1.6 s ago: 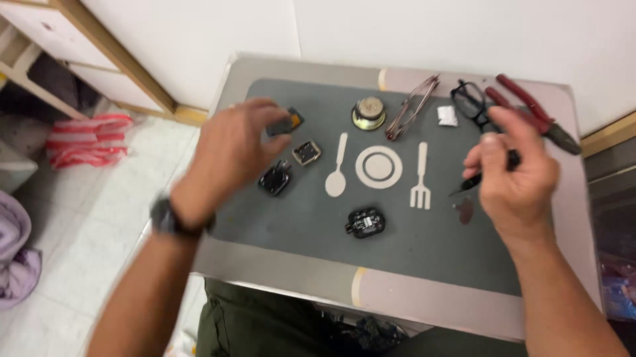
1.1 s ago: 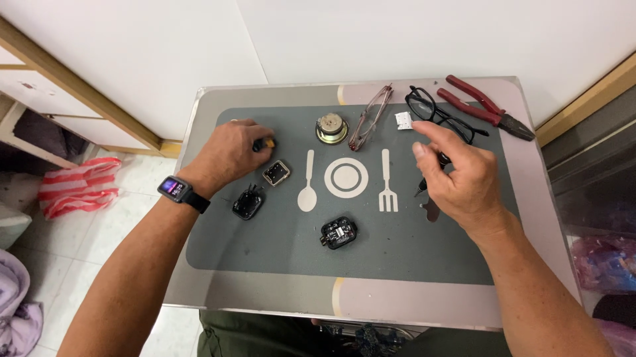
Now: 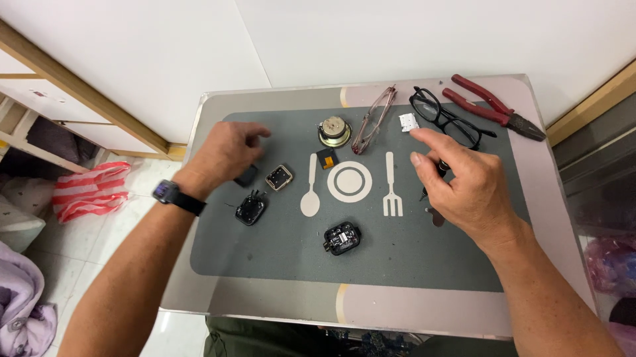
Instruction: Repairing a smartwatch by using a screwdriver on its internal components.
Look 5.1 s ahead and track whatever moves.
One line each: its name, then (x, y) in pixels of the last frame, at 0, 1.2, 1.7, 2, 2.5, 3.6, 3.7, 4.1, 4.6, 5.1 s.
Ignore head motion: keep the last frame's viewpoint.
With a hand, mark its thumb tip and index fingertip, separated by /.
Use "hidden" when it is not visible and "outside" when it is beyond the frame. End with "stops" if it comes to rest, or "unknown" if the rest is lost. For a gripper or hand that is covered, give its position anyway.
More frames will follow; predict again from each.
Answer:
black precision screwdriver: (434, 177) (434, 174) (438, 173) (435, 174) (434, 172) (439, 172) (438, 173) (442, 170) (436, 164) (363, 113)
small black square battery with orange tab: (327, 159) (327, 159) (327, 159) (327, 159) (345, 166) (326, 157) stops
black rounded smartwatch screen: (245, 176) (247, 174) (283, 161) (305, 152) hidden (304, 149) (305, 150) (306, 153) (299, 154) (299, 154)
left hand: (252, 149)/(268, 138) (249, 182)/(239, 188) (306, 149)/(300, 155) (308, 159)/(310, 154) (340, 163)/(343, 160) (310, 152)/(308, 145) (331, 158)/(312, 143) (313, 160)/(314, 143) (342, 263)/(325, 220) (335, 258)/(323, 230)
right hand: (420, 153)/(416, 134) (418, 151)/(413, 134) (422, 152)/(418, 133) (417, 154)/(413, 137) (415, 155)/(413, 136) (430, 159)/(424, 126) (424, 165)/(421, 126) (430, 167)/(426, 124) (422, 165)/(414, 127) (359, 105)/(372, 70)

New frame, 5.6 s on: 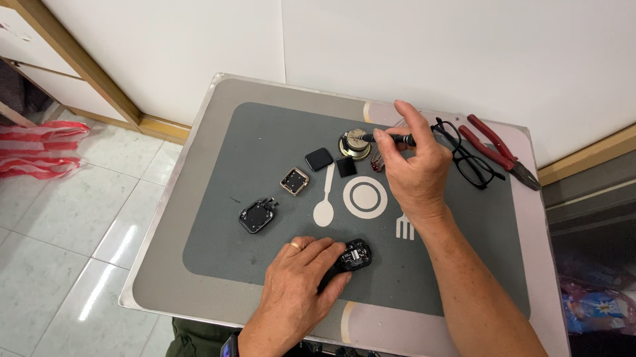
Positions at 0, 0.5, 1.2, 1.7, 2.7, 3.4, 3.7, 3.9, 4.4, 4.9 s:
black precision screwdriver: (386, 138) (386, 137) (385, 137) (385, 142) (375, 216) (382, 214) (360, 220) (348, 228) (341, 236) (335, 247)
left hand: (349, 273)/(344, 246) (350, 273)/(344, 247) (350, 274)/(344, 246) (351, 274)/(344, 246) (326, 255)/(314, 241) (322, 253)/(324, 246) (288, 229)/(304, 241) (284, 229)/(301, 238) stops
right hand: (382, 131)/(397, 106) (382, 129)/(397, 108) (381, 129)/(395, 110) (386, 130)/(393, 110) (371, 194)/(380, 167) (383, 189)/(392, 163) (362, 204)/(374, 173) (354, 216)/(365, 189) (344, 227)/(358, 205) (331, 245)/(340, 228)

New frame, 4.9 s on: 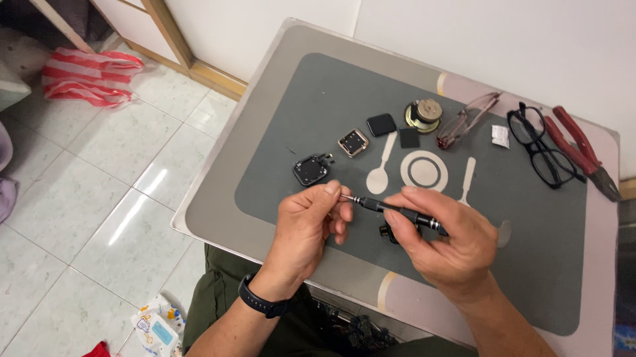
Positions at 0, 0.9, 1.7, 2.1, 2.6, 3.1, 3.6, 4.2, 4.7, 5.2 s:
black precision screwdriver: (396, 211) (397, 212) (397, 215) (402, 211) (414, 206) (507, 199) (494, 221) (490, 225) (499, 226) (508, 226)
left hand: (337, 184)/(349, 197) (335, 180)/(350, 196) (338, 182)/(354, 196) (344, 183)/(362, 193) (334, 180)/(367, 190) (395, 249)/(386, 206) (403, 258)/(396, 218) (398, 253)/(398, 220) (399, 251)/(399, 221) (399, 257)/(397, 221)
right hand: (391, 209)/(407, 192) (391, 211)/(410, 199) (394, 213)/(412, 202) (401, 208)/(420, 195) (414, 201)/(437, 183) (512, 174)/(538, 143) (497, 193)/(532, 166) (497, 197)/(524, 170) (512, 196)/(537, 173) (521, 191)/(542, 170)

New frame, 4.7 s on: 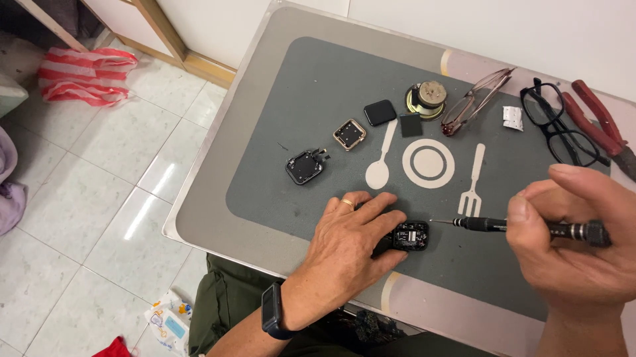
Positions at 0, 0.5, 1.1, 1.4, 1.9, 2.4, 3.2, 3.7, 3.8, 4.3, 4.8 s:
black precision screwdriver: (515, 227) (526, 227) (524, 232) (501, 241) (482, 236) (468, 232) (452, 225) (447, 226) (448, 226) (452, 228) (455, 220)
left hand: (404, 253)/(403, 221) (404, 259)/(401, 220) (398, 252)/(399, 211) (394, 251)/(400, 212) (395, 251)/(398, 209) (395, 251)/(396, 212) (396, 249)/(396, 213) (396, 249)/(396, 214) (396, 249)/(396, 214) (396, 249)/(396, 211) (401, 236)/(392, 217)
right hand: (529, 192)/(560, 166) (540, 188)/(566, 164) (528, 196)/(558, 164) (500, 199)/(516, 186) (476, 202)/(477, 191) (443, 205)/(452, 192) (426, 201)/(433, 183) (425, 205)/(428, 188) (425, 204)/(429, 188) (430, 205)/(432, 189) (464, 190)/(483, 166)

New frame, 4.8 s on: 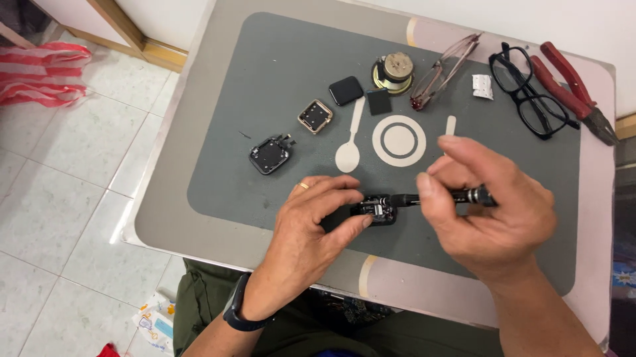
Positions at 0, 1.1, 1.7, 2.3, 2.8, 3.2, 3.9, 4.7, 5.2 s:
black precision screwdriver: (422, 199) (419, 207) (403, 221) (435, 208) (518, 207) (485, 224) (441, 229) (407, 219) (394, 216)
left hand: (372, 219)/(362, 201) (360, 208)/(355, 204) (352, 202)/(352, 204) (374, 227)/(363, 189) (380, 242)/(374, 198) (378, 242)/(372, 197) (381, 234)/(372, 195) stops
right hand: (431, 167)/(447, 140) (414, 182)/(433, 156) (382, 216)/(385, 195) (417, 190)/(427, 172) (567, 198)/(542, 214) (492, 213)/(534, 198) (439, 216)/(450, 208) (419, 213)/(424, 208) (397, 210)/(405, 206)

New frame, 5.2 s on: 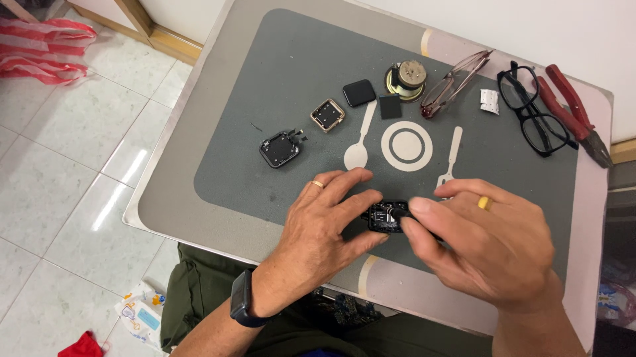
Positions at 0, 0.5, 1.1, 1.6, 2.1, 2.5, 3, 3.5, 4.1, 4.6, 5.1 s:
black precision screwdriver: (407, 217) (416, 213) (417, 210) (415, 210) (413, 212) (415, 212) (420, 211) (417, 211) (407, 204) stops
left hand: (386, 233)/(378, 196) (380, 240)/(377, 205) (382, 240)/(377, 204) (382, 241)/(377, 203) (382, 239)/(378, 203) (383, 239)/(378, 206) (383, 239)/(378, 203) (382, 240)/(384, 199) (381, 241)/(379, 209) (382, 240)/(383, 204) (382, 242)/(388, 201)
right hand: (409, 212)/(420, 208) (394, 207)/(398, 181) (406, 198)/(397, 175) (403, 207)/(397, 175) (388, 206)/(394, 178) (407, 202)/(396, 176) (391, 202)/(401, 175) (405, 208)/(392, 175) (379, 188)/(369, 179) (393, 180)/(382, 170) (399, 196)/(370, 168)

